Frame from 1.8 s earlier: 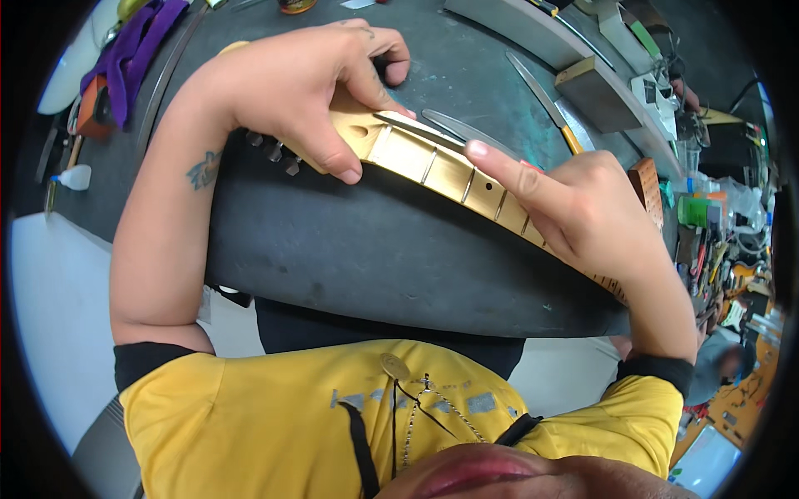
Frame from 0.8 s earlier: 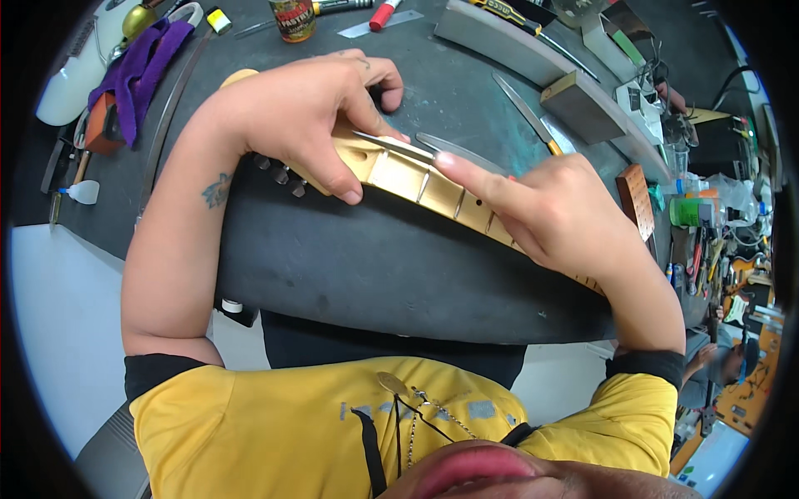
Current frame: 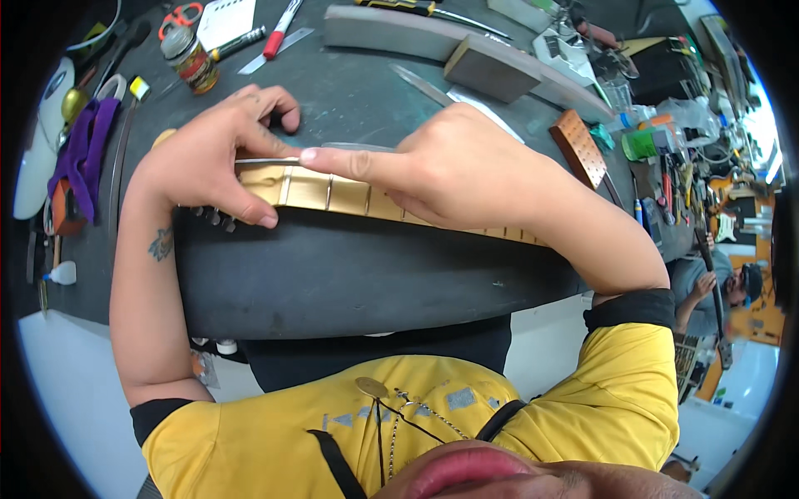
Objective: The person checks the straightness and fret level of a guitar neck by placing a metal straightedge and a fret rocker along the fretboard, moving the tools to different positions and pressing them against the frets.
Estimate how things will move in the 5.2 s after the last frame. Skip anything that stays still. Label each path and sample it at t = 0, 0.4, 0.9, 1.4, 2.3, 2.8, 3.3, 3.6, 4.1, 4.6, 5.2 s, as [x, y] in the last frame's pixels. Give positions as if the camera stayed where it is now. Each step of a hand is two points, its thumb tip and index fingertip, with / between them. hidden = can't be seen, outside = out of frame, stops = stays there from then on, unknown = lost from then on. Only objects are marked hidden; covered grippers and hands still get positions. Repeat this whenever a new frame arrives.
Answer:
maple guitar neck: [385, 203] [419, 190] [418, 183] [409, 165] [397, 171] [413, 165] [419, 165] [409, 192] [408, 187] [417, 196] [412, 200]
blue-handled nut file: [318, 161] [440, 104] [426, 120] [426, 120] [426, 120] [426, 120] [426, 120] [426, 120] [426, 120] [400, 136] [349, 161]
small metal ruler gauge: [484, 112] [484, 112] [484, 112] [382, 59] [356, 129] [362, 139] [355, 138] [494, 101] [462, 94] [447, 105] [447, 105]
left hand: [257, 229]/[302, 155] [264, 227]/[302, 151] [281, 200]/[297, 145] [273, 178]/[287, 130] [248, 181]/[258, 134] [251, 179]/[263, 128] [251, 181]/[259, 131] [256, 212]/[269, 156] [267, 221]/[279, 145] [267, 224]/[305, 131] [258, 233]/[308, 130]
right hand: [395, 191]/[316, 160] [470, 127]/[469, 116] [499, 121]/[503, 96] [416, 88]/[395, 56] [407, 138]/[361, 120] [414, 138]/[351, 124] [414, 136]/[363, 115] [543, 119]/[524, 106] [487, 102]/[481, 101] [427, 151]/[412, 123] [400, 189]/[345, 159]

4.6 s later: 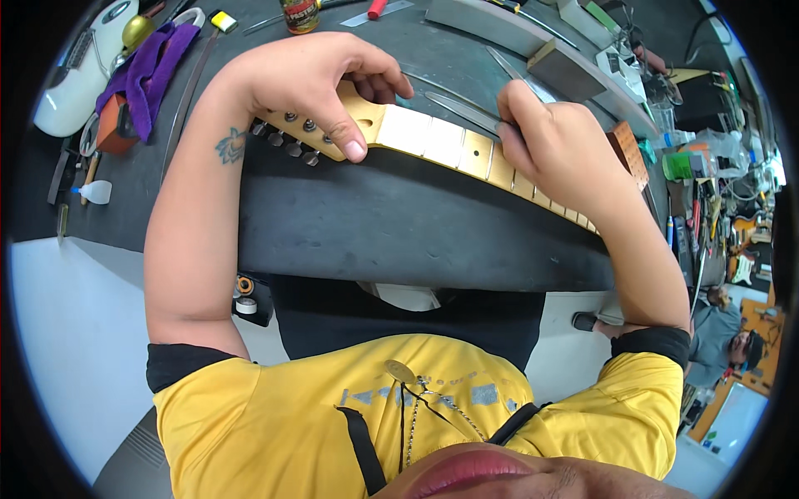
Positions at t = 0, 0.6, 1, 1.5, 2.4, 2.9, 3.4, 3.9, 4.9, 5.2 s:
blue-handled nut file: [487, 112] [443, 123] [449, 126] [449, 125] [426, 119] [449, 125] [450, 125] [429, 122] [448, 128] [460, 131]
left hand: [356, 165]/[398, 92] [349, 170]/[403, 91] [347, 173]/[403, 94] [344, 176]/[400, 96] [345, 168]/[404, 100] [345, 164]/[407, 98] stops
right hand: [509, 129]/[501, 102] [485, 157]/[446, 117] [492, 155]/[444, 118] [493, 155]/[445, 118] [475, 141]/[419, 108] [489, 151]/[435, 111] [495, 154]/[444, 116] [481, 150]/[430, 111] [488, 153]/[434, 114] [497, 155]/[444, 116]

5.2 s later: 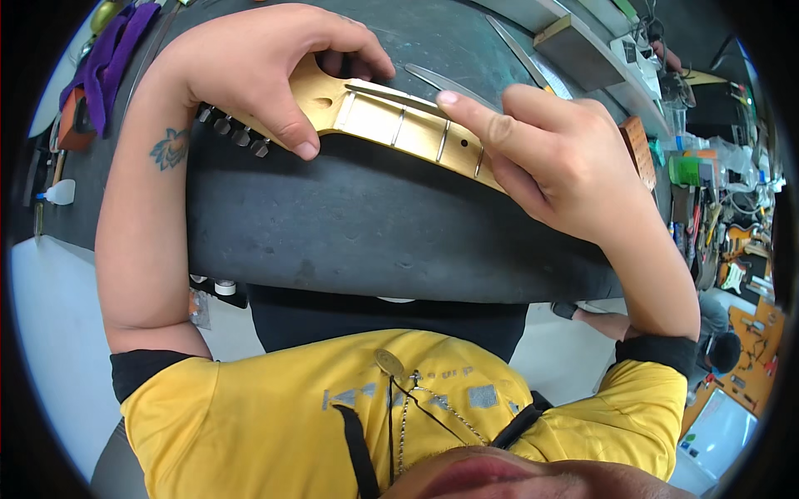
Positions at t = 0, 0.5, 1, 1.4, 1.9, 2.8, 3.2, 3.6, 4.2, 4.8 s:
maple guitar neck: [487, 163] [458, 143] [489, 153] [492, 150] [490, 150] [498, 143] [522, 154] [523, 149] [510, 145] [502, 151]
blue-handled nut file: [446, 114] [374, 87] [591, 89] stops
small metal ruler gauge: [552, 76] [552, 76] [552, 76] [552, 76] [552, 76] [579, 99] [660, 128] [453, 47] hidden hidden
left hand: [300, 149]/[379, 72] [301, 155]/[379, 72] [299, 152]/[377, 65] [305, 143]/[380, 68] [312, 141]/[381, 70] [322, 115]/[348, 71] [319, 129]/[356, 73] [325, 121]/[345, 70] [322, 118]/[330, 62] [294, 138]/[332, 47]
right hand: [491, 145]/[426, 95] [447, 120]/[372, 73] [601, 98]/[597, 74] [578, 105]/[574, 93] [564, 108]/[577, 90] [571, 116]/[584, 102] [679, 135]/[672, 127] [503, 78]/[488, 65] unknown

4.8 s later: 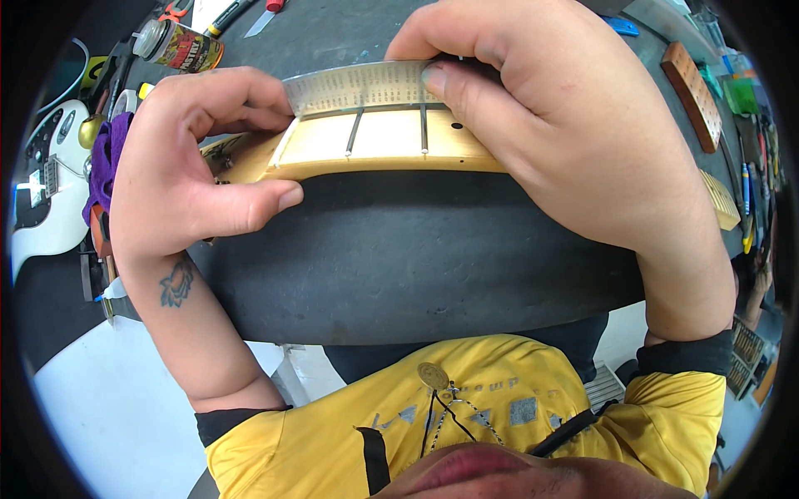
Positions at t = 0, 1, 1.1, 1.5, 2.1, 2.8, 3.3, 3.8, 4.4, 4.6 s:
maple guitar neck: [524, 145] [520, 139] [520, 132] [530, 127] [528, 131] [486, 174] [491, 164] [498, 168] [505, 179] [501, 186]
blue-handled nut file: [614, 24] [614, 24] [614, 24] [614, 24] [614, 24] [614, 24] [614, 24] [580, 20] outside [407, 169]
small metal ruler gauge: hidden hidden [364, 86] [363, 72] [366, 71] [508, 36] stops
left hand: [277, 216]/[276, 101] [284, 197]/[278, 89] [286, 193]/[281, 86] [270, 181]/[271, 77] [268, 185]/[275, 99] [297, 220]/[285, 151] [301, 215]/[291, 143] [305, 172]/[310, 121] [301, 223]/[330, 117] [290, 236]/[333, 114]

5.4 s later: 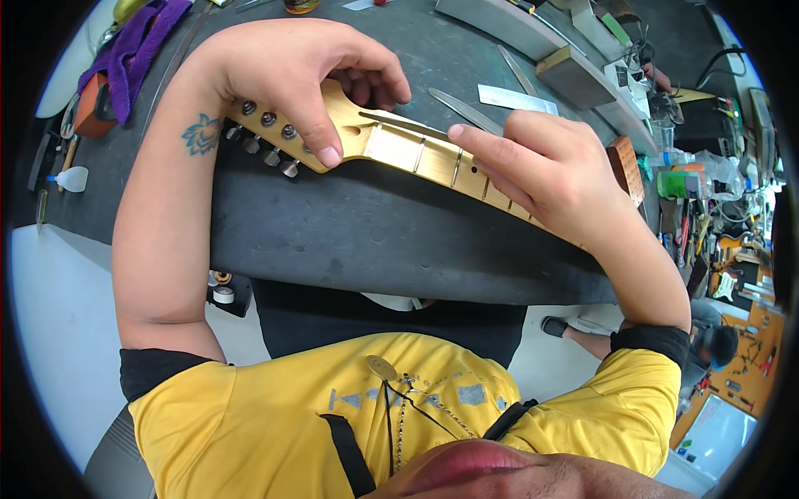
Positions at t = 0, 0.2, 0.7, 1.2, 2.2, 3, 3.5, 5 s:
maple guitar neck: [497, 191] [494, 187] [491, 190] [485, 187] [488, 187] [478, 182] [482, 178] [489, 173]
blue-handled nut file: [452, 138] [451, 134] [445, 134] [429, 131] [439, 134] [431, 136] [576, 117] hidden
yellow-handled nut file: [522, 77] [522, 77] [522, 77] [522, 77] [522, 77] [522, 77] [522, 77] [524, 116]
left hand: [334, 171]/[399, 98] [332, 171]/[397, 101] [326, 174]/[373, 129] [327, 172]/[372, 128] [323, 171]/[372, 127] [319, 170]/[366, 128] [315, 174]/[360, 129] [324, 160]/[360, 116]
right hand: [498, 173]/[463, 136] [495, 174]/[461, 135] [486, 174]/[450, 133] [479, 171]/[440, 130] [480, 175]/[437, 126] [464, 172]/[429, 131] [581, 135]/[582, 120] [551, 141]/[548, 111]

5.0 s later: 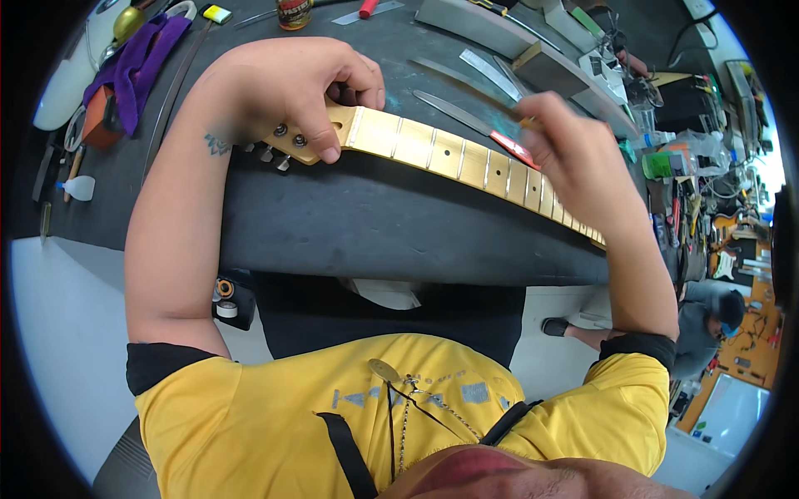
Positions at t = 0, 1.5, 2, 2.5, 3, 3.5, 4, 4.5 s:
yellow-handled nut file: [499, 107] [426, 132] [419, 134] [410, 132] [412, 133] [400, 129] [379, 123] [408, 131]
left hand: [322, 161]/[352, 121] [325, 161]/[355, 133] [323, 170]/[347, 129] [318, 166]/[342, 134] [320, 169]/[346, 137] [319, 165]/[344, 136] [321, 165]/[348, 135] [324, 167]/[352, 137]
right hand: [528, 129]/[521, 101] [489, 168]/[422, 127] [481, 172]/[415, 127] [476, 169]/[408, 128] [472, 169]/[402, 125] [465, 167]/[394, 126] [453, 159]/[385, 121] [470, 167]/[403, 128]

